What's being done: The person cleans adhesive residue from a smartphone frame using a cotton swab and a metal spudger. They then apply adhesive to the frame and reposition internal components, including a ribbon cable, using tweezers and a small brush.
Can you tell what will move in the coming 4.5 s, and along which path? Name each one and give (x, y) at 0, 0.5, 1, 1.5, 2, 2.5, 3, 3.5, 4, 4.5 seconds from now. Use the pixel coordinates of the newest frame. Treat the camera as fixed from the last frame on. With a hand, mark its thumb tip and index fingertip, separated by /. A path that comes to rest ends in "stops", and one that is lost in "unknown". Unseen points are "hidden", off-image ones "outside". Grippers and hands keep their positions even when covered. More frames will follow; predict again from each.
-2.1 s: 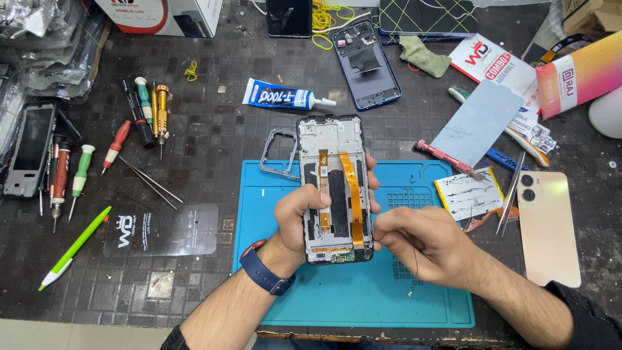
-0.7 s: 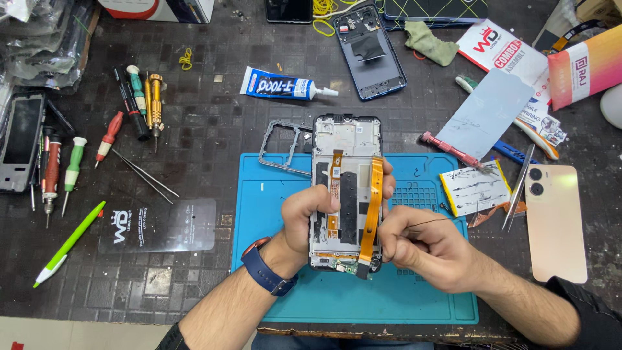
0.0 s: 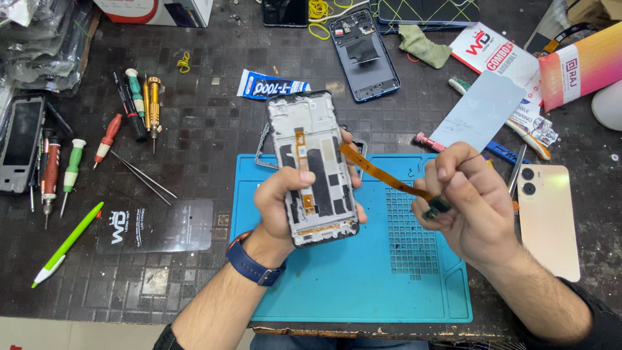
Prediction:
smartphone frame with exposed interior: (312, 168) (295, 154) (318, 163) (320, 164) (327, 167) (323, 167) (313, 170) (309, 179) (318, 185) (317, 187)
orange ribbon cable with small circuit board: (391, 181) (410, 138) (370, 142) stops
small flat metal blade: hidden hidden hidden (420, 180) (371, 208) (372, 219) (381, 198) (389, 178) hidden hidden
left hand: (305, 176)/(343, 133) (251, 130)/(323, 116) (280, 139)/(350, 128) (272, 133)/(349, 129) (284, 134)/(358, 134) (279, 133)/(354, 134) (271, 143)/(339, 130) (330, 209)/(316, 136) (340, 212)/(326, 152) (341, 212)/(326, 154)
right hand: (456, 176)/(446, 181) (420, 153)/(417, 152) (411, 161)/(416, 127) (408, 190)/(414, 167) (392, 204)/(388, 201) (387, 209)/(386, 214) (385, 205)/(379, 206) (403, 181)/(403, 176) (402, 183)/(401, 176) (399, 191)/(394, 183)

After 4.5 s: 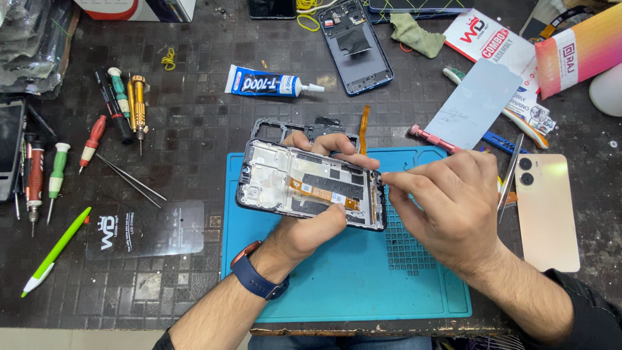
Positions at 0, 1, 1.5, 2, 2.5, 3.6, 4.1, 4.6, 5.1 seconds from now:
smartphone frame with exposed interior: (311, 185) (309, 188) (326, 198) (320, 197) (319, 197) (323, 195) (313, 189) stops
small flat metal blade: hidden hidden hidden hidden hidden (403, 189) (404, 187) (385, 186) (388, 191)
left hand: (337, 210)/(319, 151) (344, 208)/(314, 154) (357, 220)/(334, 172) (351, 215)/(322, 164) (351, 210)/(326, 163) (341, 212)/(333, 158) (334, 208)/(325, 151) (335, 208)/(324, 154) (336, 210)/(323, 156)
right hand: (396, 186)/(390, 178) (397, 184)/(392, 177) (399, 192)/(398, 191) (397, 197)/(392, 191) (405, 188)/(401, 190) (407, 182)/(403, 180) (417, 191)/(393, 169) (405, 195)/(397, 185) (401, 197)/(400, 194)

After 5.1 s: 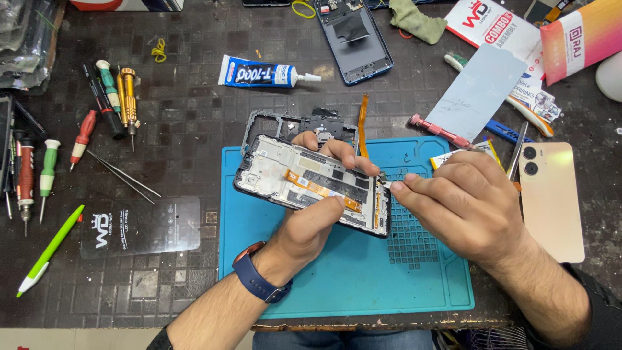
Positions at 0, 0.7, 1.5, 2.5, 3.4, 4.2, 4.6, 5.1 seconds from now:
smartphone frame with exposed interior: (312, 186) (314, 184) (293, 170) (276, 162) (332, 182) (319, 170) (307, 173) (274, 202)
small flat metal blade: (388, 184) hidden hidden (380, 144) hidden (385, 232) (358, 240) (365, 240)
left hand: (335, 204)/(321, 149) (335, 201)/(324, 142) (317, 188)/(304, 137) (296, 177)/(283, 124) (302, 157)/(395, 142) (248, 143)/(367, 129) (242, 182)/(337, 136) (246, 231)/(295, 171)
right hand: (402, 190)/(401, 187) (401, 187)/(391, 175) (412, 151)/(400, 137) (400, 149)/(388, 139) (428, 176)/(428, 165) (394, 222)/(406, 218) (372, 241)/(376, 233) (377, 238)/(383, 230)

